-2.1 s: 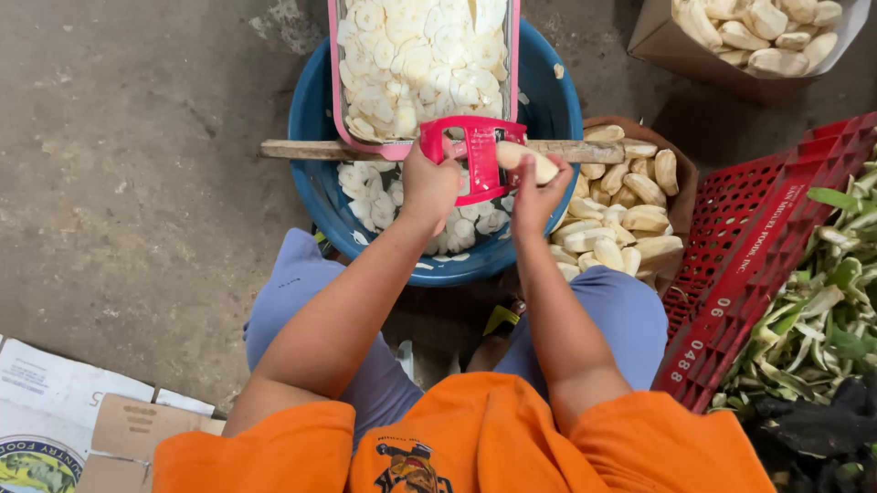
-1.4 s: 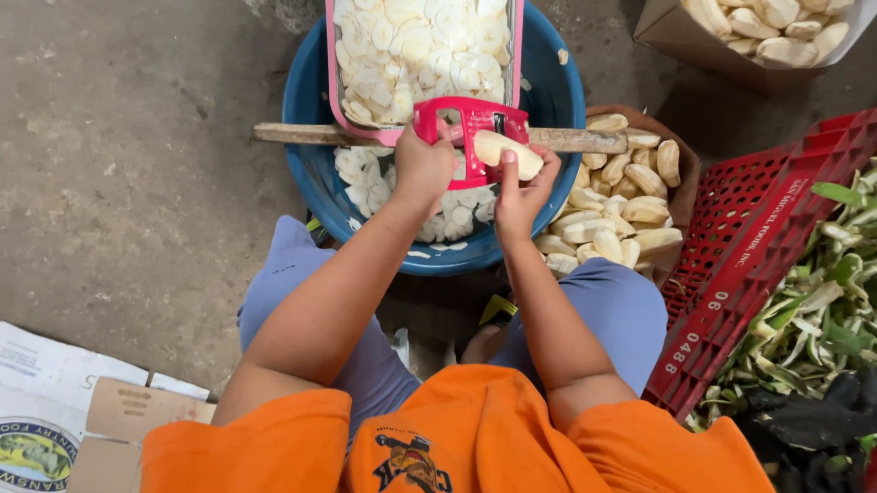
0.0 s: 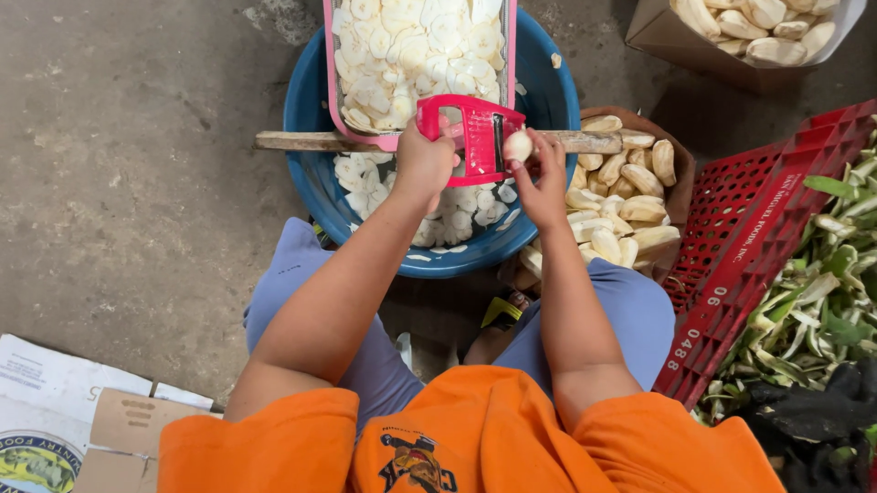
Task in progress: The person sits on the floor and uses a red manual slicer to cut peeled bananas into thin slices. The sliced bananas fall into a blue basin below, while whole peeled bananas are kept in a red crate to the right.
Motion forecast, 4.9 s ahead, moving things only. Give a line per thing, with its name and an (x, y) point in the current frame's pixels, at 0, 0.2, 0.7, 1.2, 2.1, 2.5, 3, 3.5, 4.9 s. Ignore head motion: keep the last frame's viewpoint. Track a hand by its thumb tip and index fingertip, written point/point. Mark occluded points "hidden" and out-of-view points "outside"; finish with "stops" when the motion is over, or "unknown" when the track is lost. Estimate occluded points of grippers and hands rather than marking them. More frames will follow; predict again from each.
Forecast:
peeled banana: (518, 147) (516, 144) (537, 141) (546, 137) (519, 146) (499, 153) (524, 148) (501, 149) (514, 146)
left hand: (444, 142)/(445, 125) (441, 143)/(440, 130) (439, 145)/(440, 126) (439, 143)/(440, 124) (441, 144)/(442, 145) (443, 126)/(448, 133) (444, 136)/(447, 132) (441, 140)/(445, 136) (438, 137)/(443, 138)
right hand: (512, 162)/(529, 129) (512, 151)/(529, 125) (544, 139)/(546, 129) (572, 134)/(574, 122) (521, 149)/(529, 129) (504, 156)/(515, 135) (531, 145)/(541, 128) (506, 154)/(518, 132) (520, 149)/(530, 130)

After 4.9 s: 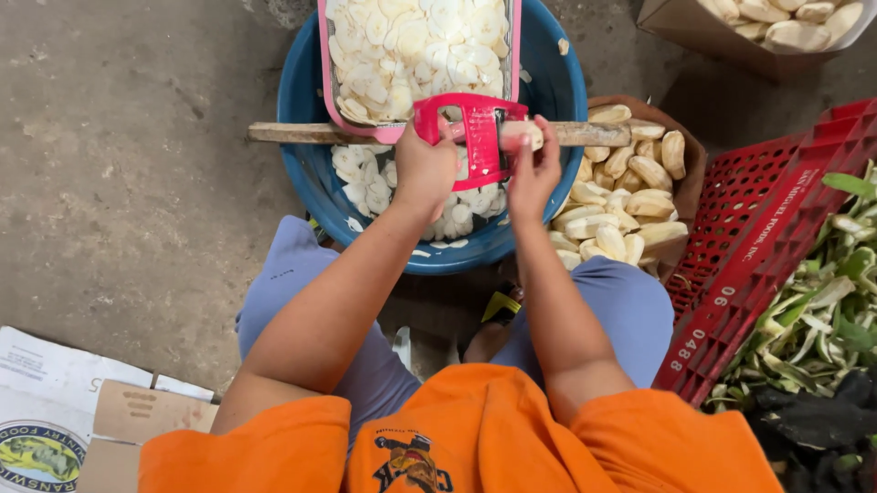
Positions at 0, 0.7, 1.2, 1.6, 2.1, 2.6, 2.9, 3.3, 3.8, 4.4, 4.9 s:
peeled banana: (521, 136) (500, 137) (530, 139) (517, 135) (514, 135) (520, 134) (520, 136) (504, 140) (524, 140) (516, 137) (494, 138)
right hand: (527, 138)/(538, 118) (505, 141)/(519, 119) (534, 140)/(545, 124) (523, 141)/(533, 121) (521, 139)/(530, 119) (517, 137)/(529, 121) (518, 137)/(534, 122) (510, 145)/(524, 125) (518, 141)/(533, 129) (523, 141)/(534, 126) (505, 146)/(514, 126)

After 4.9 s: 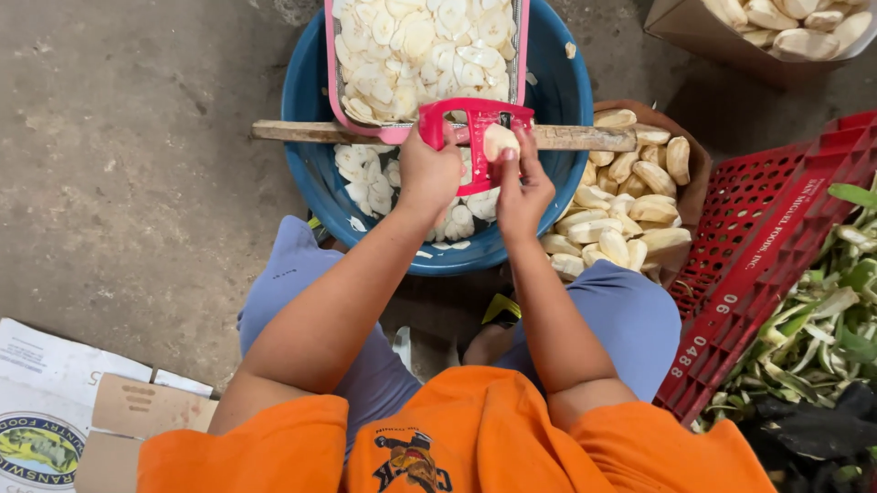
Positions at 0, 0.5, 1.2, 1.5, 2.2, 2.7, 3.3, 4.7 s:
peeled banana: (500, 142) (526, 143) (500, 142) (500, 139) (501, 141) (524, 138) (520, 135) (498, 138)
right hand: (511, 151)/(520, 130) (531, 143)/(542, 133) (505, 149)/(517, 131) (509, 147)/(522, 128) (501, 148)/(516, 131) (531, 139)/(541, 126) (520, 140)/(534, 129) (506, 140)/(502, 148)

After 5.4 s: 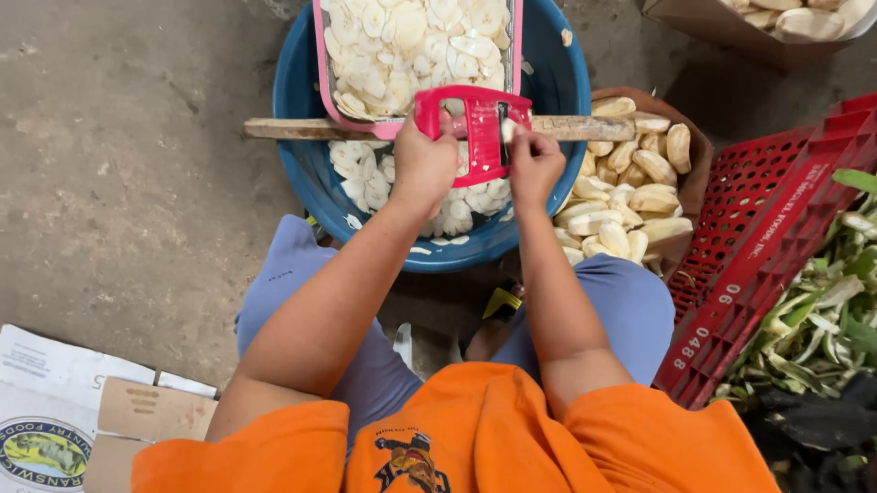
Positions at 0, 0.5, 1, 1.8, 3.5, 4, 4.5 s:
left hand: (452, 116)/(455, 121) (449, 123)/(453, 122) (453, 132)/(458, 119) (456, 147)/(464, 124) (453, 148)/(470, 117) (449, 147)/(462, 121) (441, 139)/(449, 120)
right hand: (518, 128)/(514, 138) (519, 128)/(517, 143) (547, 103)/(526, 99) (545, 87)/(556, 69) (564, 95)/(572, 56) (558, 84)/(572, 54) (609, 106)/(587, 72)

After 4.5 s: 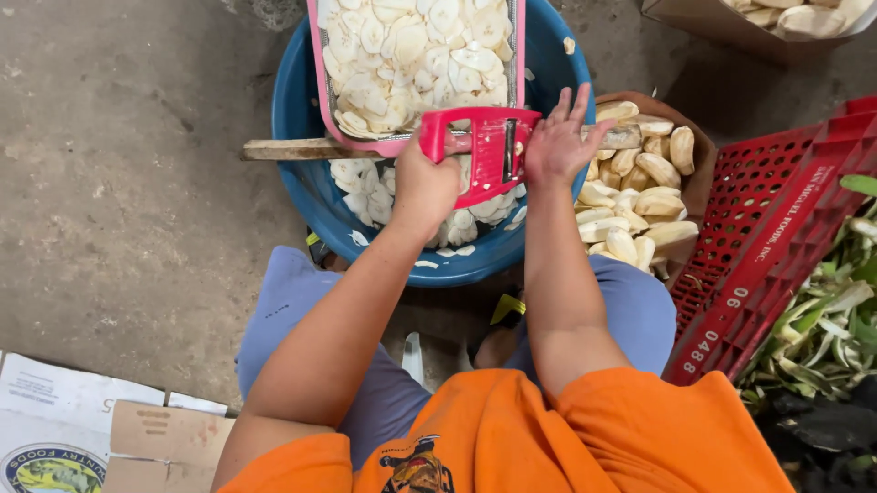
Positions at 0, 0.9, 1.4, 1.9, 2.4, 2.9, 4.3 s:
red manual slicer: (480, 152) (490, 143) (514, 146) (513, 141) (518, 144) (505, 133) (471, 168)
peeled banana: (654, 127) (654, 127) (654, 127) (654, 127) (677, 155) (678, 143) (512, 181)
left hand: (447, 166)/(454, 147) (457, 146)/(459, 122) (483, 140)/(482, 123) (467, 146)/(468, 123) (467, 144)/(463, 121) (459, 138)/(451, 116) (448, 162)/(449, 146)
right hand: (612, 119)/(588, 84) (522, 150)/(525, 145) (799, 275)/(802, 262) (806, 217)/(811, 200) (673, 170)/(682, 149) (663, 159)/(684, 139) (488, 209)/(517, 157)

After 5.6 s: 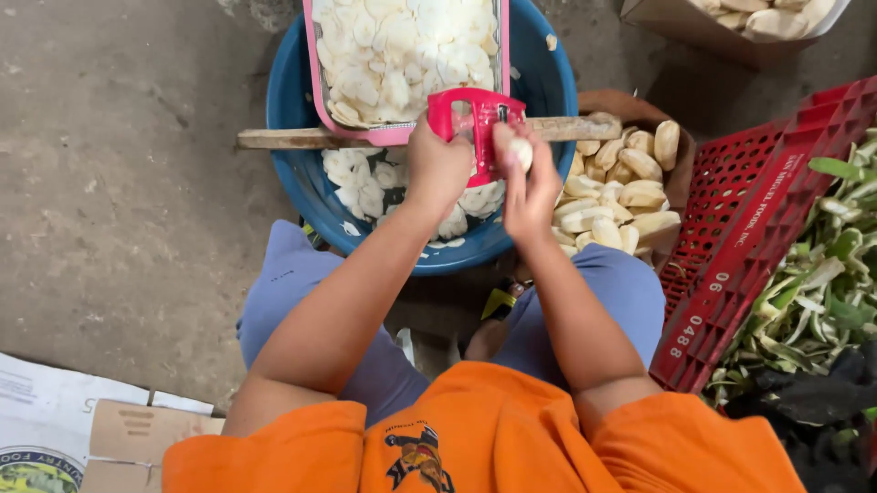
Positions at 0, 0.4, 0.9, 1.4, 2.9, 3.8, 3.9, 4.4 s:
red manual slicer: (476, 134) (476, 129) (471, 126) (470, 132) (467, 118) stops
peeled banana: (515, 148) (523, 136) (510, 138) (500, 147) (495, 136) (499, 130) (517, 132) (509, 134)
left hand: (458, 138)/(462, 112) (457, 136)/(460, 112) (447, 118)/(455, 111) (445, 129)/(446, 118) (435, 95)/(441, 98) (434, 114)/(437, 107) stops
right hand: (519, 148)/(521, 128) (520, 144)/(523, 124) (509, 143)/(509, 121) (508, 141)/(510, 119) (498, 143)/(499, 119) (496, 139)/(499, 117) (510, 133)/(512, 114) (507, 137)/(504, 119)

